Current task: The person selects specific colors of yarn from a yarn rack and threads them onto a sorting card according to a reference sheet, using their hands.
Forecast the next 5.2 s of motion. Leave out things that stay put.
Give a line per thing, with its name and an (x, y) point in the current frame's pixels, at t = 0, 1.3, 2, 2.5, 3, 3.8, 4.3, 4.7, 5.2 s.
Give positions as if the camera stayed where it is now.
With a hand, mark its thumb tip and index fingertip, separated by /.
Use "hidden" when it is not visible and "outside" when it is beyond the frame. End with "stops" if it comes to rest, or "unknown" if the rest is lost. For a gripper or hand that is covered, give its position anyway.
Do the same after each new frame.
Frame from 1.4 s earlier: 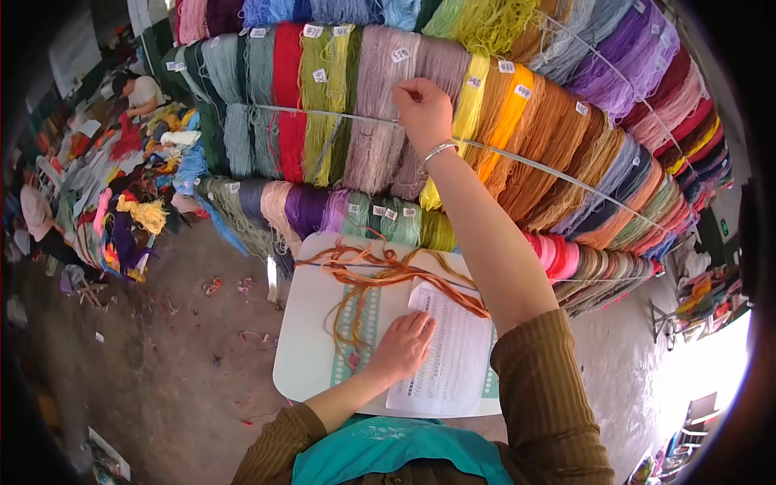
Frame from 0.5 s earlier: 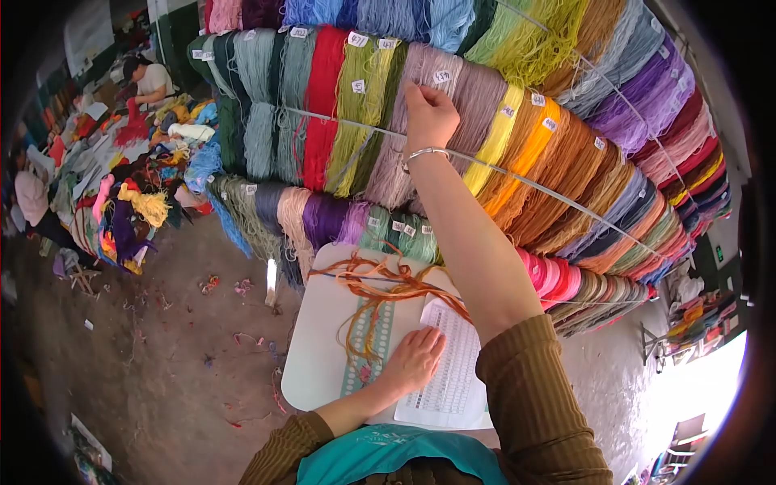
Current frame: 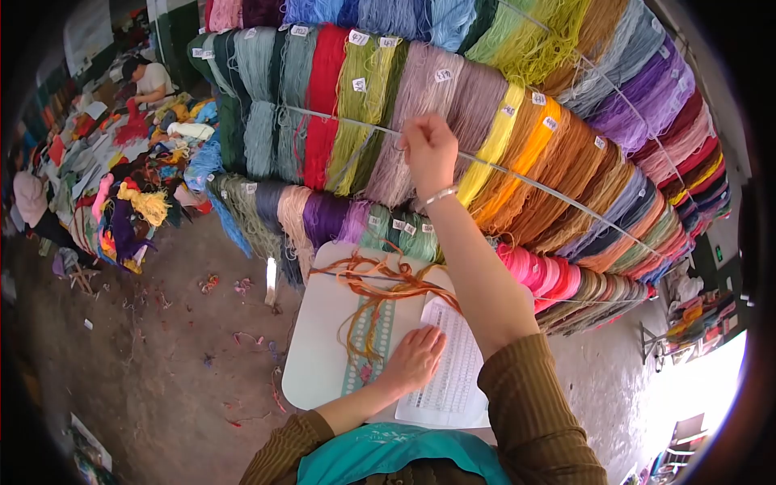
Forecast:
pale mauve yarn strand: (406, 119) (434, 164) (579, 424) (529, 389) (527, 387) (491, 336) stops
left hand: (438, 358)/(442, 335) (439, 359)/(444, 337) (439, 359)/(446, 337) (542, 400)/(551, 377) (551, 391)/(548, 391) (512, 344)/(506, 342) (507, 343)/(505, 341) (499, 339)/(496, 341) (510, 346)/(510, 350)
right hand: (412, 122)/(412, 125) (440, 179)/(442, 182) (621, 435)/(619, 436) (554, 393)/(553, 389) (550, 397)/(567, 362) (513, 341)/(512, 339) (512, 344)/(512, 340) (510, 342)/(509, 337) (503, 343)/(507, 337)

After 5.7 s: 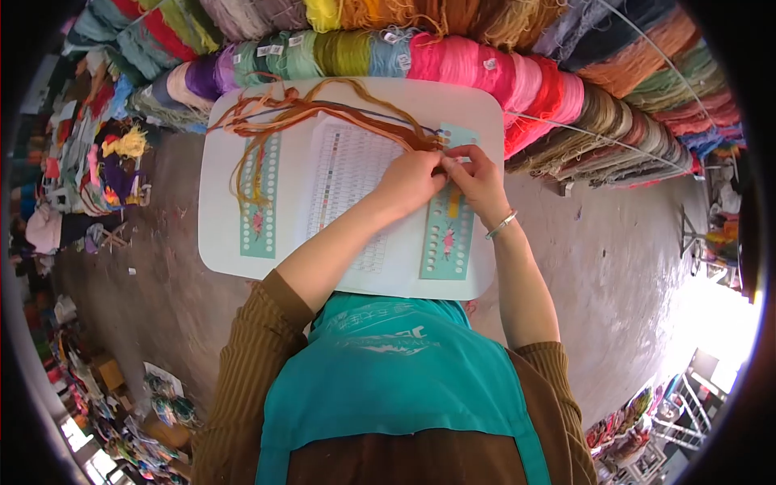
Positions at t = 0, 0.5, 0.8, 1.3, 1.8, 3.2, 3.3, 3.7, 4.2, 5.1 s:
teal sorting card with orange and brown threads: (451, 204) (445, 204) (443, 204) (441, 203) (440, 204) (436, 204) (436, 204) (433, 203) (429, 202) (126, 222)
pale mauve yarn strand: (441, 162) (333, 122) (337, 121) hidden hidden hidden hidden hidden hidden hidden
left hand: (446, 174)/(447, 167) (228, 86)/(216, 103) (240, 87)/(245, 74) (326, 184)/(334, 166) (327, 187)/(335, 166) (326, 192)/(334, 171) (326, 192)/(334, 172) (325, 191)/(334, 171) (327, 193)/(333, 172) (323, 196)/(321, 173)
right hand: (445, 162)/(449, 159) (445, 164)/(451, 158) (446, 165)/(453, 158) (445, 164)/(452, 158) (446, 163)/(452, 158) (456, 164)/(451, 156) (456, 163)/(451, 157) (457, 162)/(452, 158) (456, 162)/(451, 158) outside

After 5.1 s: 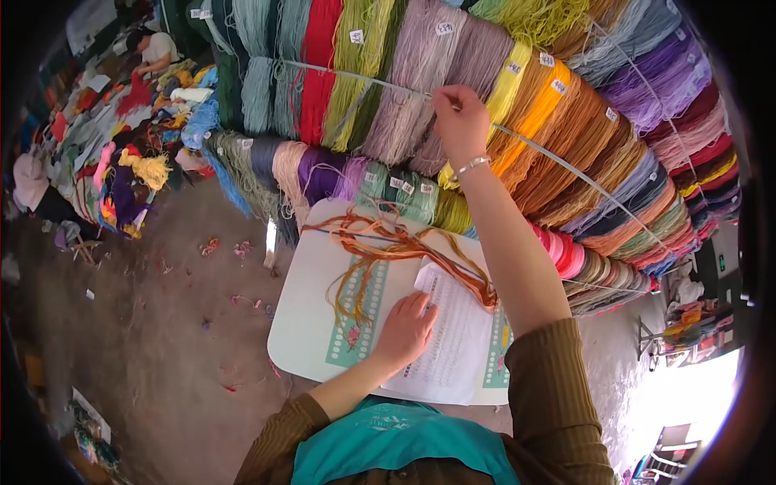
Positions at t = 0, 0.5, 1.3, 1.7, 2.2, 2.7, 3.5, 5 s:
mauve yarn strands: hidden (444, 80) (448, 78) (448, 69) (454, 63) (459, 64) (462, 51) (449, 81)
right hand: (434, 99)/(435, 98) (445, 80)/(451, 79) (457, 80)/(458, 79) (450, 71)/(449, 71) (453, 68)/(451, 72) (462, 74)/(458, 75) (455, 55)/(461, 56) (452, 87)/(448, 84)

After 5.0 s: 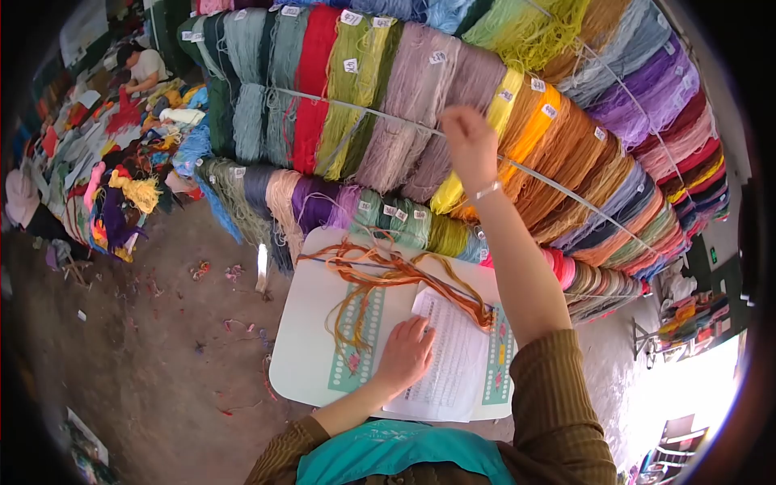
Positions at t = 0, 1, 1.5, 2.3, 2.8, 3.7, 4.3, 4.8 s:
mauve yarn strands: (444, 112) (536, 356) (516, 379) (470, 335) (469, 333) (473, 330) (434, 322) (430, 295)
left hand: (430, 349)/(433, 331) (556, 374)/(566, 354) (553, 378)/(549, 382) (505, 348)/(496, 343) (500, 341)/(499, 338) (504, 345)/(503, 348) (423, 310)/(411, 320) (405, 285)/(406, 273)
right hand: (446, 117)/(442, 115) (566, 368)/(562, 365) (552, 388)/(569, 344) (506, 339)/(505, 336) (506, 341)/(506, 338) (501, 334)/(497, 331) (500, 337)/(499, 330) (496, 340)/(499, 330)

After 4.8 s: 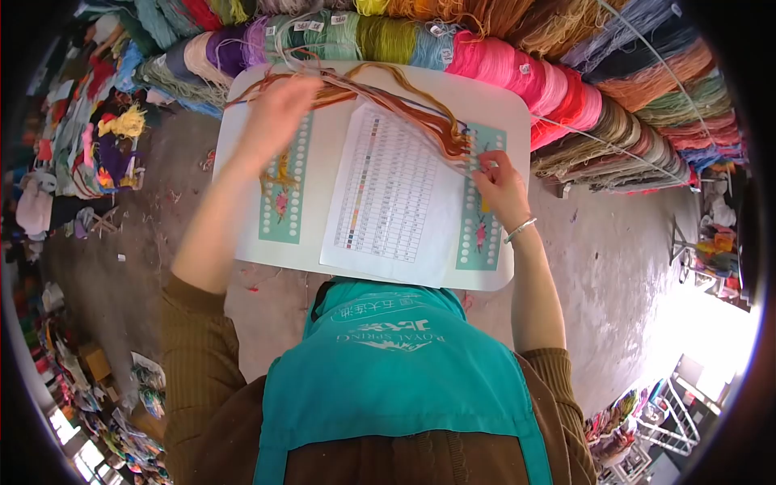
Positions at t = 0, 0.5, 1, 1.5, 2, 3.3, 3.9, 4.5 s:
teal sorting card with orange and brown threads: (481, 201) (476, 208) (469, 214) (471, 215) (472, 218) (502, 212) (508, 198) (340, 188)
white printed reference sheet: (394, 194) (394, 194) (394, 194) (394, 194) (394, 194) (385, 209) (365, 185) (297, 188)
mauve yarn strands: (386, 112) (386, 112) (386, 112) (386, 112) (386, 112) (386, 112) (402, 107) hidden
left hand: (309, 98)/(316, 86) (362, 196)/(370, 166) (359, 197)/(368, 169) (360, 197)/(368, 168) (363, 196)/(370, 170) (347, 198)/(350, 154) (320, 180)/(327, 166) (182, 108)/(186, 102)
right hand: (476, 175)/(483, 162) (467, 181)/(480, 164) (465, 184)/(478, 169) (466, 184)/(475, 168) (468, 187)/(475, 170) (494, 235)/(528, 232) (523, 228)/(527, 227) (352, 210)/(359, 202)

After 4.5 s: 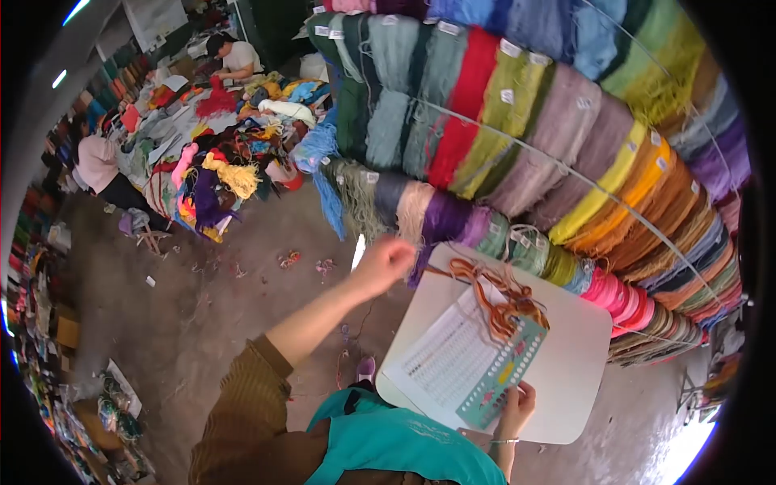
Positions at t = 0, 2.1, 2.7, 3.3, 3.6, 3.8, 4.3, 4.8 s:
teal sorting card with orange and brown threads: (503, 371) (506, 373) (540, 400) stops
mauve yarn strands: hidden (473, 323) (491, 322) (491, 322) hidden hidden hidden hidden
gray-green yarn strand: hidden (277, 246) (371, 335) (477, 390) (523, 382) (544, 414) (633, 400) (657, 414)
left hand: (411, 260)/(411, 253) (275, 306)/(276, 301) (361, 333)/(361, 332) (461, 365)/(461, 364) (528, 378)/(526, 376) (570, 384)/(566, 379) (579, 371)/(573, 375) (593, 395)/(587, 398)
right hand: (512, 389)/(515, 383) (518, 384)/(517, 384) (525, 384)/(532, 374) (544, 390)/(541, 387) (547, 397)/(554, 377) (583, 397)/(570, 395) unknown

